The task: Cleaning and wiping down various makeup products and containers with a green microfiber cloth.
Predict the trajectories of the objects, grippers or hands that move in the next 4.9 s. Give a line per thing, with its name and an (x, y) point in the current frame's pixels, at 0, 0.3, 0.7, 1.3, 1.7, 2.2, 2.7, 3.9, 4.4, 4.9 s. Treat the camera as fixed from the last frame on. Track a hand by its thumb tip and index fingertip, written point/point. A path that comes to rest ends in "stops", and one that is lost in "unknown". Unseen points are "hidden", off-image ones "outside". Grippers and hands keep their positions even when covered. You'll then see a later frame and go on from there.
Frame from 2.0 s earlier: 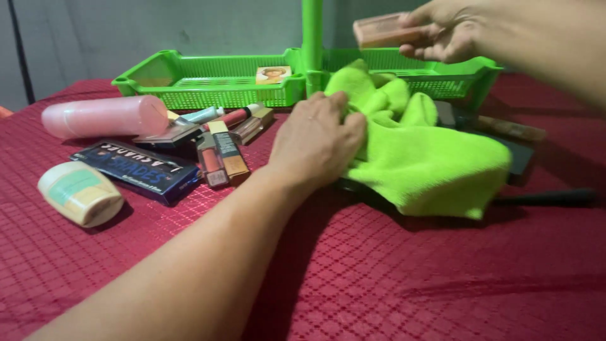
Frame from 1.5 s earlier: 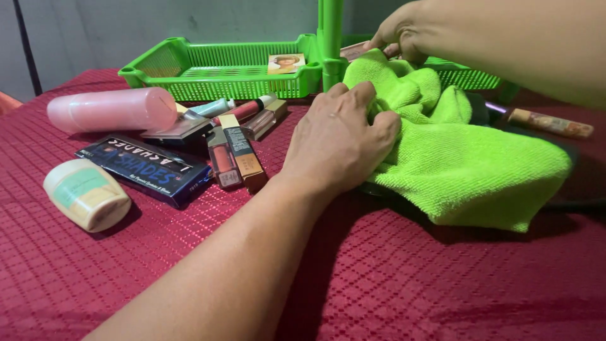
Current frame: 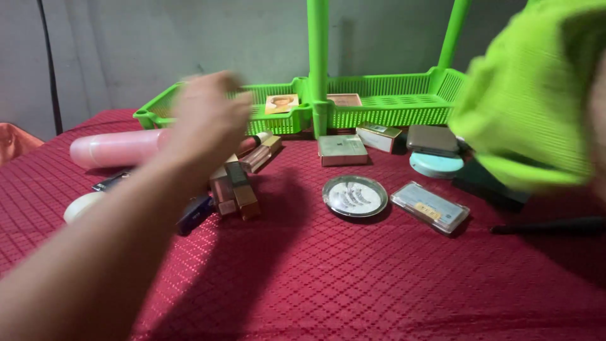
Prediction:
green microfiber cloth: (526, 99) (432, 210) (404, 177) (418, 153) (373, 165) (392, 97) (321, 156) (341, 116) (331, 165) (332, 139)
pink cylindrical bottle: (121, 150) (121, 150) (139, 149) (228, 89) (317, 94) (310, 113) (275, 67) (304, 134) (268, 111) (275, 112)
left hand: (247, 95)/(241, 91) (152, 122)/(149, 126) (124, 154)/(139, 119) (251, 98)/(222, 85) (285, 83)/(336, 92) (299, 86)/(324, 97) (279, 82)/(324, 67) (280, 85)/(327, 78) (235, 86)/(295, 84) (266, 82)/(318, 76)
right hand: (533, 134)/(517, 72) (433, 203)/(422, 134) (379, 188)/(399, 118) (416, 153)/(438, 89) (381, 129)/(359, 87) (363, 40)/(384, 12) (284, 93)/(291, 53) (318, 41)/(320, 39) (325, 91)/(302, 74) (314, 55)/(303, 54)

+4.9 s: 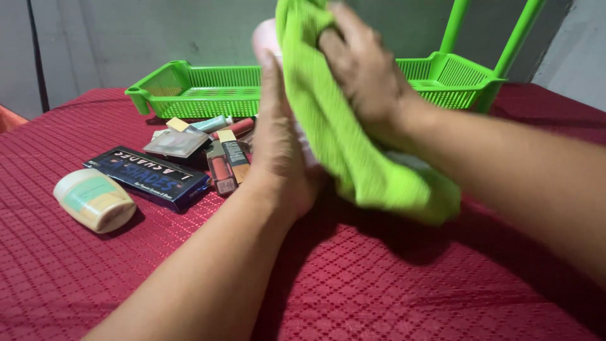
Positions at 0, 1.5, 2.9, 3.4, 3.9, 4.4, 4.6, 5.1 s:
green microfiber cloth: (336, 123) (364, 194) (379, 163) (351, 148) (371, 148) (394, 98) (372, 153) (378, 136)
pink cylindrical bottle: (282, 85) hidden (322, 159) stops
dark blue eyeshadow palette box: (148, 177) (148, 177) (66, 66) (301, 6) (306, 10) (370, 84) (296, 13) hidden
left hand: (267, 59)/(322, 55) (303, 111)/(280, 108) (80, 30)/(68, 38) outside/(332, 10) (285, 14)/(352, 18) (318, 10)/(380, 22) (283, 3)/(342, 11) (336, 10)/(373, 11)
right hand: (320, 30)/(307, 30) (362, 163)/(339, 88) (387, 102)/(385, 57) (336, 82)/(315, 73) (365, 30)/(346, 55) (401, 11)/(358, 19) (339, 51)/(321, 27) (389, 38)/(389, 25)

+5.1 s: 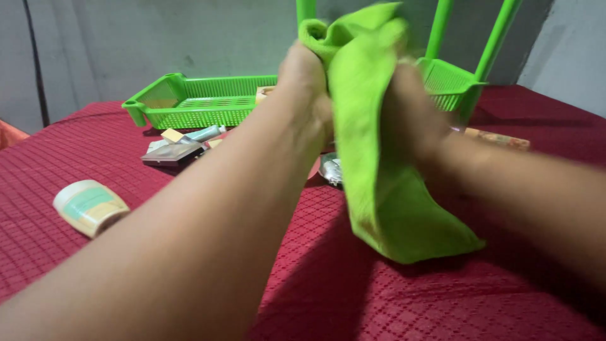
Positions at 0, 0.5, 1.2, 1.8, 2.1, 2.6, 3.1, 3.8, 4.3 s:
green microfiber cloth: (369, 142) (393, 120) (377, 169) (381, 176) (361, 171) (360, 170) (364, 173) (398, 152) (391, 133)
dark blue eyeshadow palette box: hidden hidden (310, 32) (310, 75) (308, 40) (307, 49) (316, 36) (329, 80) (365, 78)
left hand: (327, 24)/(361, 25) (339, 23)/(382, 38) (296, 32)/(341, 41) (257, 28)/(313, 28) (271, 29)/(330, 36) (275, 17)/(350, 35) (283, 17)/(357, 36) (295, 26)/(333, 43) (339, 32)/(359, 51)
right hand: (376, 51)/(375, 38) (362, 40)/(373, 2) (352, 93)/(353, 45) (376, 91)/(361, 88) (350, 86)/(346, 54) (357, 101)/(347, 80) (348, 100)/(338, 68) (469, 67)/(447, 63) (426, 33)/(377, 62)

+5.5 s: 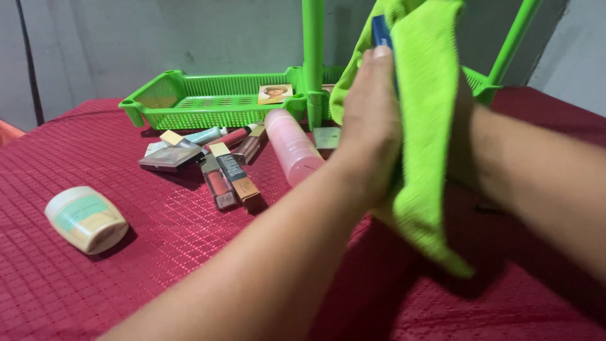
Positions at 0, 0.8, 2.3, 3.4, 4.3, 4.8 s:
green microfiber cloth: (421, 123) (443, 111) (469, 118) (396, 147) (403, 133) (413, 130)
dark blue eyeshadow palette box: (386, 52) (392, 26) (416, 40) hidden (353, 73) (381, 95)
left hand: (376, 48)/(388, 50) (406, 44)/(368, 22) (424, 57)/(378, 23) (318, 2)/(373, 39) (314, 19)/(358, 46) (368, 93)/(382, 109)
right hand: (405, 50)/(369, 65) (371, 24)/(347, 34) (388, 134)/(381, 126) (381, 46)/(358, 59) (401, 88)/(393, 70) (408, 72)/(399, 60)

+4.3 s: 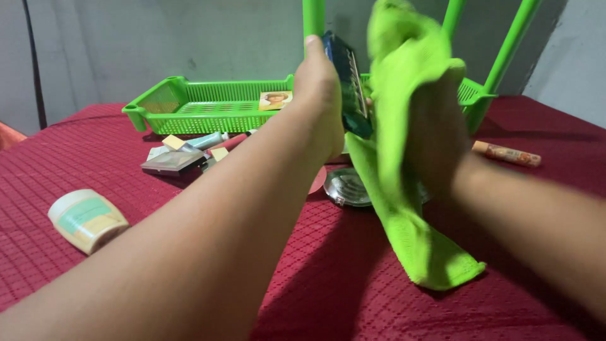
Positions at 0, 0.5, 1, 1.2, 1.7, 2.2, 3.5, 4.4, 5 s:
green microfiber cloth: (398, 142) (408, 140) (375, 151) (379, 151) (367, 143) (387, 144) (369, 164) (381, 137) (361, 124)
dark blue eyeshadow palette box: (348, 83) (376, 105) (343, 98) (339, 94) (333, 110) (340, 118) (318, 109) (325, 53) (332, 68)
left hand: (310, 31)/(354, 57) (362, 104)/(377, 118) (338, 106)/(373, 99) (336, 108)/(354, 102) (306, 91)/(359, 91) (299, 87)/(355, 84) (303, 90)/(345, 79) (327, 84)/(339, 74) (333, 92)/(353, 95)
right hand: (396, 98)/(388, 80) (402, 83)/(393, 71) (367, 133)/(370, 85) (393, 109)/(406, 60) (352, 133)/(348, 97) (388, 115)/(387, 74) (346, 144)/(332, 113) (371, 156)/(361, 121) (361, 68)/(355, 60)

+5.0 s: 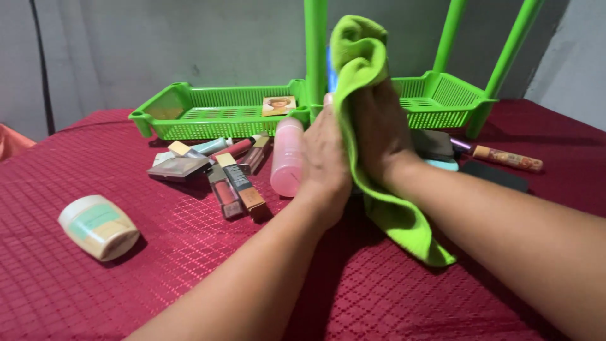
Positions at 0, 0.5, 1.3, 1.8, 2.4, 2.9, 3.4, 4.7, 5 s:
green microfiber cloth: (360, 128) (354, 146) (367, 169) (395, 174) (379, 152) (388, 134) (371, 151) (366, 162) (372, 159)
dark blue eyeshadow palette box: (331, 74) (320, 63) (323, 64) (338, 72) (332, 75) (332, 84) (318, 67) (301, 64) (345, 65)
left hand: (332, 97)/(352, 100) (323, 84)/(338, 92) (328, 73)/(338, 92) (368, 98)/(319, 67) (344, 93)/(319, 67) (350, 108)/(318, 74) (337, 100)/(314, 95) (321, 80)/(299, 73) (346, 106)/(331, 64)
right hand: (359, 74)/(354, 66) (346, 125)/(337, 101) (361, 99)/(357, 98) (385, 81)/(346, 83) (359, 20)/(337, 20) (395, 38)/(386, 56) (369, 46)/(333, 68) (377, 125)/(362, 114) (343, 92)/(353, 66)

